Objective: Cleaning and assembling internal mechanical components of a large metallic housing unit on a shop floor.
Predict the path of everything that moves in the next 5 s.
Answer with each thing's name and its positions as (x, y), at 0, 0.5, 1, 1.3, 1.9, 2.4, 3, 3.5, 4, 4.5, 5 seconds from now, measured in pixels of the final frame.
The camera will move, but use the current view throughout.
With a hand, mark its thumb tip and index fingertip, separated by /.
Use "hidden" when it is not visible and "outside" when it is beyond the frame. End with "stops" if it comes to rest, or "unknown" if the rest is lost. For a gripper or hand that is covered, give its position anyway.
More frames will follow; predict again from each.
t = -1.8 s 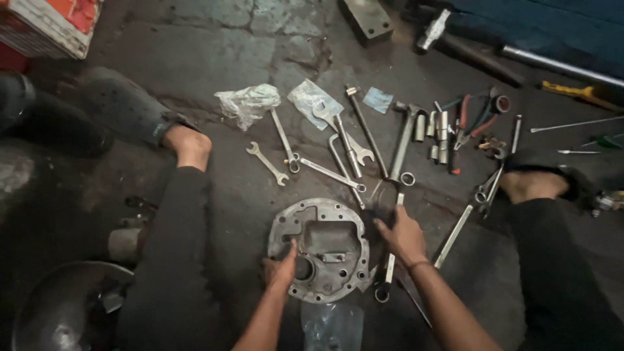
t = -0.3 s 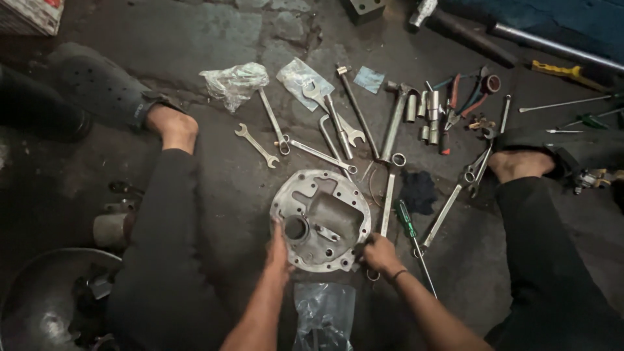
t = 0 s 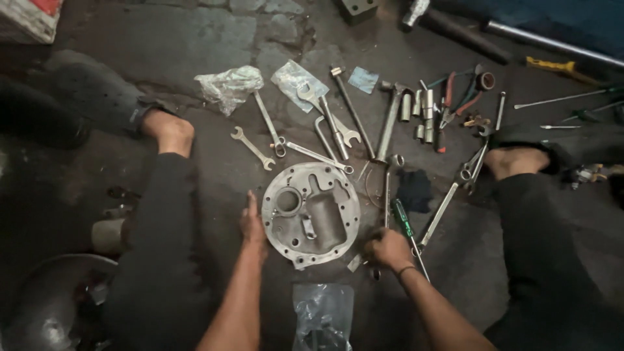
dark blue rag: (414, 190) (415, 184) (283, 195) (256, 196) (268, 190) (309, 210) (278, 215) (334, 281) (312, 246) (354, 228) (344, 246)
left hand: (248, 193)/(260, 203) (247, 205)/(251, 219) (232, 221)/(255, 229) (230, 222)/(266, 227) (237, 221)/(269, 229) (241, 218)/(269, 226) (235, 224)/(266, 230) (259, 220)/(267, 238) (296, 226)/(314, 235) (316, 237)/(341, 236) (336, 261)/(343, 235)
right hand: (370, 243)/(373, 236) (411, 203)/(417, 195) (293, 187)/(306, 184) (269, 203)/(269, 192) (285, 198)/(279, 188) (304, 197)/(306, 193) (267, 250)/(267, 246) (346, 285)/(337, 280) (315, 245)/(313, 237) (355, 214)/(356, 209) (349, 234)/(338, 231)

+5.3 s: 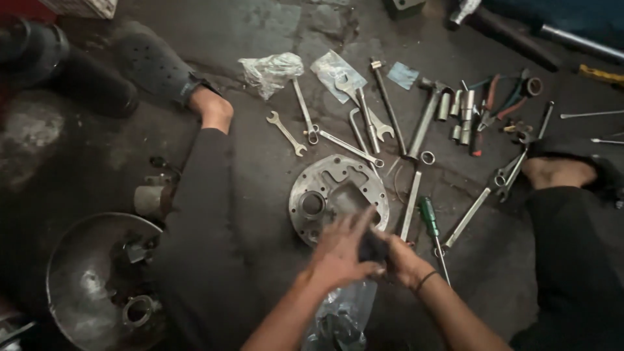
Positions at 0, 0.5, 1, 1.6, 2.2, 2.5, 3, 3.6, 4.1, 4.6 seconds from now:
dark blue rag: (371, 249) (348, 266) (342, 269) (332, 274) (330, 252) (326, 254) (316, 251) hidden hidden hidden
small piece of sandpaper: hidden hidden hidden hidden (395, 201) (375, 199) (383, 211) (375, 218) (368, 225) (369, 232)
left hand: (381, 275)/(369, 206) (349, 262)/(339, 247) (343, 256)/(341, 245) (340, 243)/(322, 244) (330, 222)/(313, 222) (326, 224)/(313, 228) (332, 228)/(287, 209) (316, 211)/(296, 170) (321, 216)/(290, 166) (323, 216)/(291, 168)
right hand: (373, 237)/(360, 246) (344, 263)/(352, 270) (394, 227)/(396, 234) (410, 232)/(417, 221) (405, 204)/(408, 196) (379, 200)/(381, 199) (382, 210)/(397, 216) (373, 218)/(385, 224) (366, 222)/(379, 233) (367, 228)/(378, 239)

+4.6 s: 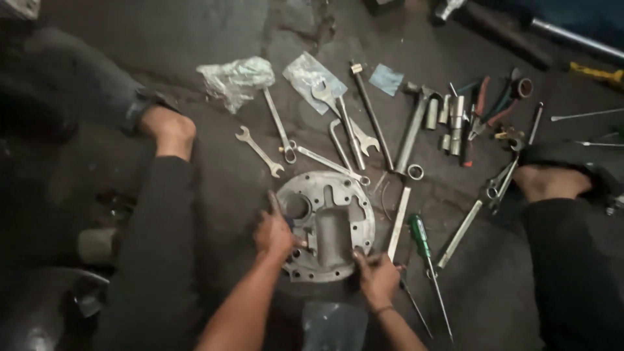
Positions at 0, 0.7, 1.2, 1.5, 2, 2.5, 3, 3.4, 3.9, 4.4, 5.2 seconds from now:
small piece of sandpaper: (357, 253) (354, 212) (356, 217) (360, 252) (361, 249) (363, 243) (365, 241) (370, 226) (372, 211) (374, 212) (366, 234)
left hand: (306, 241)/(267, 188) (306, 242)/(268, 188) (306, 242)/(268, 190) (307, 242)/(268, 189) (307, 243)/(268, 191) (308, 243)/(267, 193) (308, 242)/(265, 194) (308, 243)/(265, 194) (310, 243)/(266, 194) (310, 243)/(266, 195) (317, 261)/(294, 207)
right hand: (355, 249)/(367, 258) (356, 215)/(369, 221) (356, 221)/(371, 228) (357, 248)/(372, 255) (362, 246)/(375, 256) (361, 242)/(373, 253) (364, 240)/(376, 252) (365, 230)/(379, 238) (371, 216)/(381, 221) (374, 213)/(380, 219) (364, 234)/(373, 242)

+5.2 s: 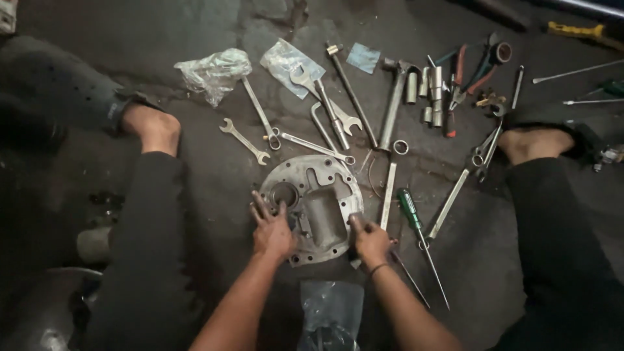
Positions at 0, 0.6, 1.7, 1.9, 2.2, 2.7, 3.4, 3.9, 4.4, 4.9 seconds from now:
small piece of sandpaper: (355, 218) (354, 221) (357, 196) (358, 219) (360, 204) (361, 219) (360, 208) (359, 211) (361, 219) (374, 213)
left hand: (305, 248)/(279, 198) (321, 238)/(282, 201) stops
right hand: (352, 218)/(363, 226) (351, 218)/(362, 226) (352, 193)/(360, 199) (354, 217)/(359, 225) (356, 204)/(364, 211) (358, 214)/(363, 224) (359, 209)/(361, 222) (356, 209)/(362, 226) (359, 217)/(363, 227) (372, 210)/(375, 216)

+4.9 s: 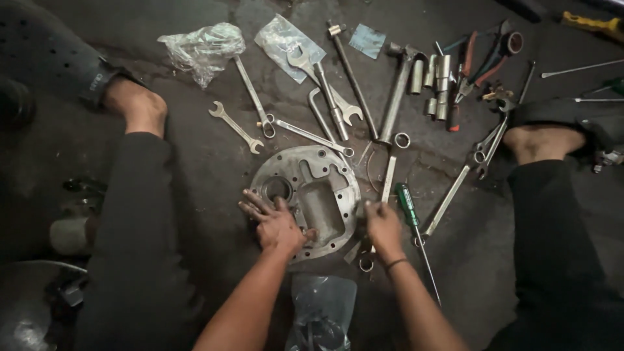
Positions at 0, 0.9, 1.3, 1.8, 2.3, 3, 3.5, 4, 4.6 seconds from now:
small piece of sandpaper: (371, 206) (357, 197) (357, 218) (354, 223) (356, 219) (356, 218) (353, 229) (355, 210) (353, 209)
left hand: (314, 234)/(272, 197) (315, 235)/(273, 195) (316, 234)/(274, 193) (316, 235)/(275, 197) (316, 234)/(274, 194) (316, 233)/(273, 196) (317, 234)/(274, 195) (318, 234)/(275, 196) (313, 236)/(278, 183)
right hand: (368, 203)/(371, 209) (354, 196)/(365, 211) (354, 213)/(362, 225) (354, 216)/(363, 230) (354, 212)/(362, 221) (353, 210)/(362, 219) (352, 221)/(362, 229) (352, 204)/(361, 213) (351, 203)/(363, 215)

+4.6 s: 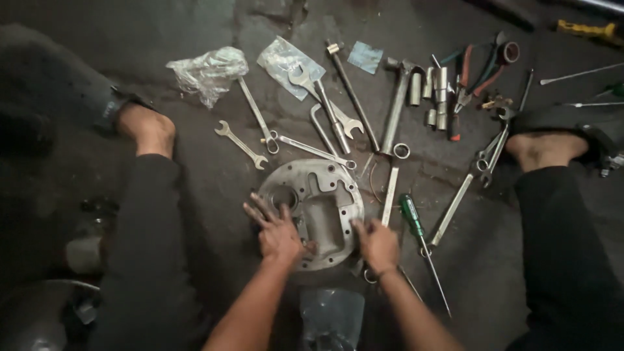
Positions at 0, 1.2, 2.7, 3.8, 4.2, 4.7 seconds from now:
round cast metal housing cover: (309, 214) (315, 211) (317, 241) (316, 227) (320, 233) (316, 237)
dark blue rag: hidden hidden (277, 243) (292, 247) (289, 241) (285, 244)
small piece of sandpaper: (356, 223) (359, 197) (364, 242) (373, 223) (365, 251) hidden
left hand: (316, 251)/(280, 199) (303, 234)/(286, 184) (298, 254)/(261, 240) (326, 265)/(266, 260) (323, 267)/(253, 233) (321, 268)/(252, 235)
right hand: (353, 218)/(366, 229) (359, 198)/(367, 195) (364, 240)/(372, 243) (372, 231)/(375, 237) (366, 250)/(371, 253) (373, 228)/(379, 238)

